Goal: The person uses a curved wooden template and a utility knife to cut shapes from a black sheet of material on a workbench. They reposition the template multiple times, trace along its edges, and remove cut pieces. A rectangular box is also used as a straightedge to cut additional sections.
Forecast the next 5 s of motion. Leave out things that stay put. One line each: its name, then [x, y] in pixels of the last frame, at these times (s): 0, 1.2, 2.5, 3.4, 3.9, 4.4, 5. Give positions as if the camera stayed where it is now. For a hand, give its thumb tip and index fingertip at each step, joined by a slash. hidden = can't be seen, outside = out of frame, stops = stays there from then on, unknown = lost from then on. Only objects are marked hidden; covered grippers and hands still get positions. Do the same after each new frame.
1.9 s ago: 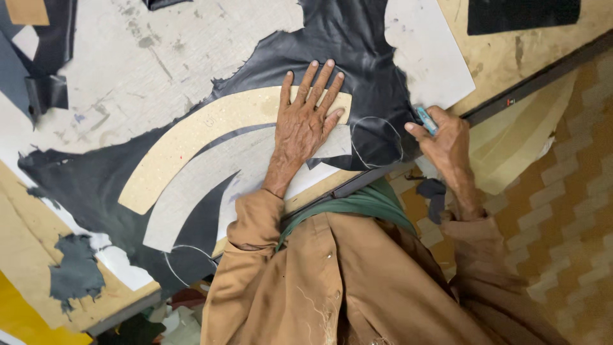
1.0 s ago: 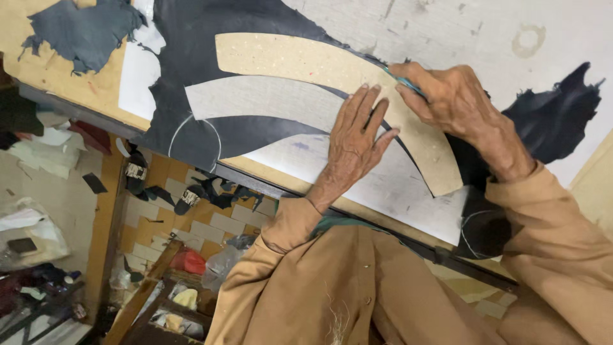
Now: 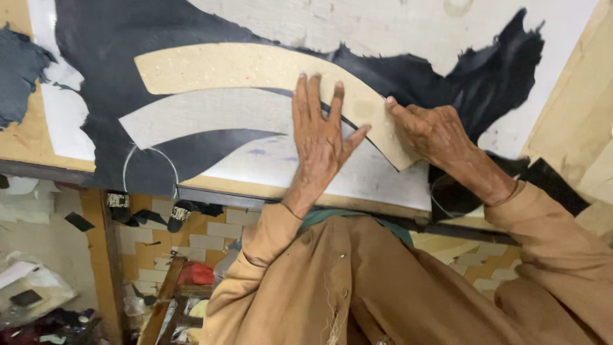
curved wooden template: [287, 69] [304, 67] [313, 74] [308, 67] [310, 68] stops
teal utility knife: hidden [457, 22] [295, 42] [158, 96] hidden hidden [201, 96]
black leather sheet: [153, 29] [174, 27] [125, 13] stops
left hand: [369, 128]/[339, 84] [272, 107]/[246, 74] [254, 138]/[231, 87] [218, 48]/[231, 48] [228, 54]/[251, 52] [226, 57]/[250, 58] [231, 68]/[238, 58]
right hand: [401, 120]/[391, 98] [451, 46]/[450, 27] [251, 56]/[239, 45] [183, 110]/[183, 90] [185, 97]/[177, 73] [218, 114]/[176, 92] [234, 109]/[197, 92]

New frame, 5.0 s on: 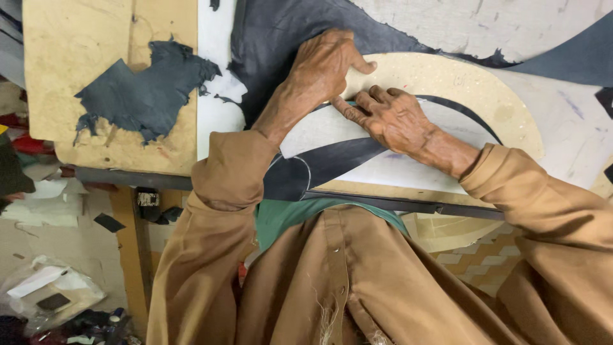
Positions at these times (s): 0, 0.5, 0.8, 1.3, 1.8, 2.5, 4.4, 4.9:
curved wooden template: [450, 79] [429, 78] [435, 82] [434, 85] [437, 81] hidden hidden outside
teal utility knife: [352, 103] [456, 106] [491, 113] [542, 124] [588, 133] outside stops
black curved leather strip: hidden hidden hidden hidden hidden [470, 94] [500, 119] [500, 119]
left hand: [357, 72]/[368, 63] [333, 70]/[359, 65] [331, 67]/[352, 69] [336, 66]/[343, 63] [347, 96]/[343, 51] [449, 77]/[446, 37] unknown
right hand: [365, 114]/[333, 98] [459, 122]/[436, 93] [477, 134]/[461, 105] [512, 199]/[511, 177] [589, 141]/[597, 134] [500, 135]/[523, 119] [461, 191]/[472, 186] [464, 194]/[473, 189]

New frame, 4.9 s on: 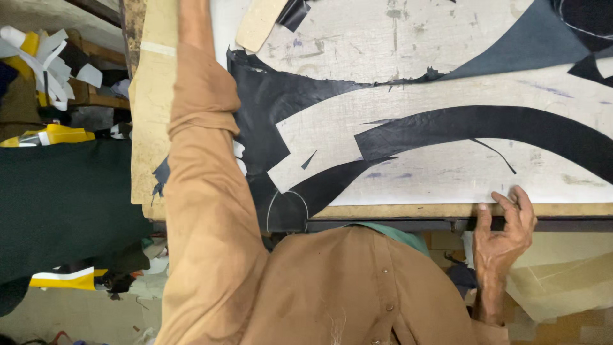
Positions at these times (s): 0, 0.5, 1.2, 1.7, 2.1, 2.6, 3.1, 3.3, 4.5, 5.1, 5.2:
black leather sheet: [273, 96] [273, 96] [273, 96] [273, 96] [273, 96] [273, 96] [273, 96] [273, 96] [273, 96] [273, 96] [297, 94]
black curved leather strip: [493, 123] [493, 123] [493, 123] [493, 123] [493, 123] [522, 120] [557, 117] [498, 140] hidden hidden hidden
blue-grey curved leather strip: hidden hidden [444, 190] [470, 209] [504, 124] [480, 124] [501, 125] [462, 125] hidden hidden hidden
right hand: [481, 205]/[490, 198] [407, 186]/[407, 166] [457, 162]/[441, 135] [561, 187]/[568, 178] [607, 157]/outside [588, 164]/[612, 158] [596, 157]/outside [526, 175]/[545, 144] unknown

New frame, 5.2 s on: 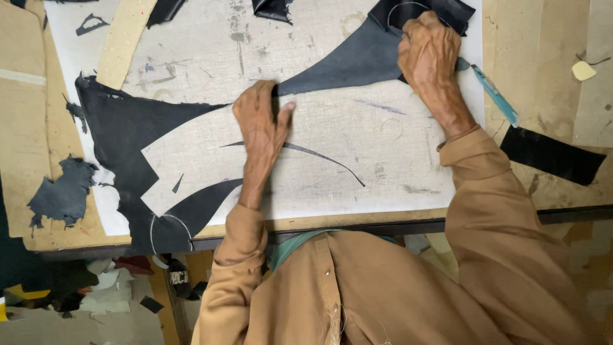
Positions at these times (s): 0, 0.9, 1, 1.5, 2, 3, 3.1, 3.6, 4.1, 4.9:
black leather sheet: [139, 123] [265, 113] [265, 112] [269, 103] [269, 103] [269, 103] [269, 103] [209, 152] [271, 183] [143, 161]
thin leather offcut: [311, 152] [311, 152] [311, 152] [321, 142] hidden hidden hidden hidden hidden hidden
left hand: [288, 102]/[273, 88] [221, 162]/[223, 143] [251, 165]/[256, 151] [298, 154]/[300, 140] [155, 232]/[146, 227] [116, 153]/[113, 146] [130, 174]/[115, 167] [174, 218]/[178, 216] [239, 140]/[216, 107] unknown
right hand: [410, 31]/[413, 26] [381, 137]/[386, 119] [382, 138]/[388, 120] [380, 136]/[382, 115] [300, 165]/[304, 158] [328, 158]/[340, 135] [326, 178]/[335, 160] [220, 249]/[219, 219] [271, 298]/[271, 222] [271, 259]/[261, 226]

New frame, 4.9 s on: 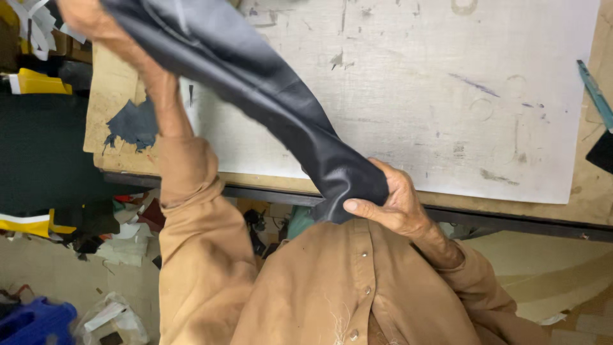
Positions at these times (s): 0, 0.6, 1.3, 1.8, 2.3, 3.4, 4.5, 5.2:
black leather sheet: [259, 81] [318, 119] [306, 114] [313, 111] stops
right hand: [353, 203]/[348, 172] [418, 135]/[438, 129] [480, 127]/[494, 115] [405, 142]/[413, 136] [408, 144]/[417, 140] [430, 190]/[426, 178] outside unknown

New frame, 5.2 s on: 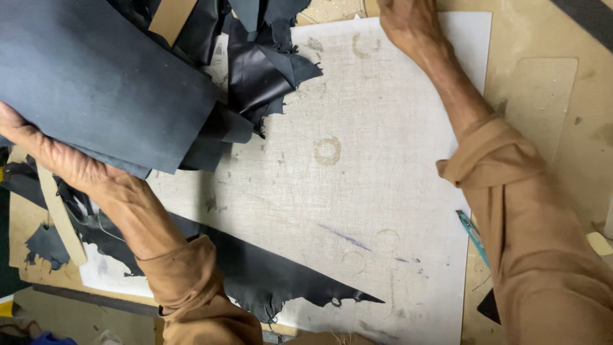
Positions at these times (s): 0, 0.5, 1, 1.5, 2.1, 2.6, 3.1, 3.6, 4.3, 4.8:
stack of grey leather pieces: [105, 86] [123, 113] [112, 86] [320, 23] hidden hidden hidden hidden hidden hidden
printed cardboard box template: hidden hidden [535, 11] [592, 263] [542, 274] [507, 313] outside [195, 335] [227, 291] [249, 259]
tan rectangular card template: hidden hidden [436, 5] [610, 188] [411, 183] hidden hidden hidden hidden hidden
left hand: [78, 113]/[25, 95] [48, 155]/[63, 123] [25, 83]/[32, 60] [408, 24]/outside [342, 191]/[343, 167] [310, 269]/[283, 232] [169, 223]/[147, 199] [105, 296]/[137, 273] [160, 245]/[164, 234] [180, 245]/[174, 220]

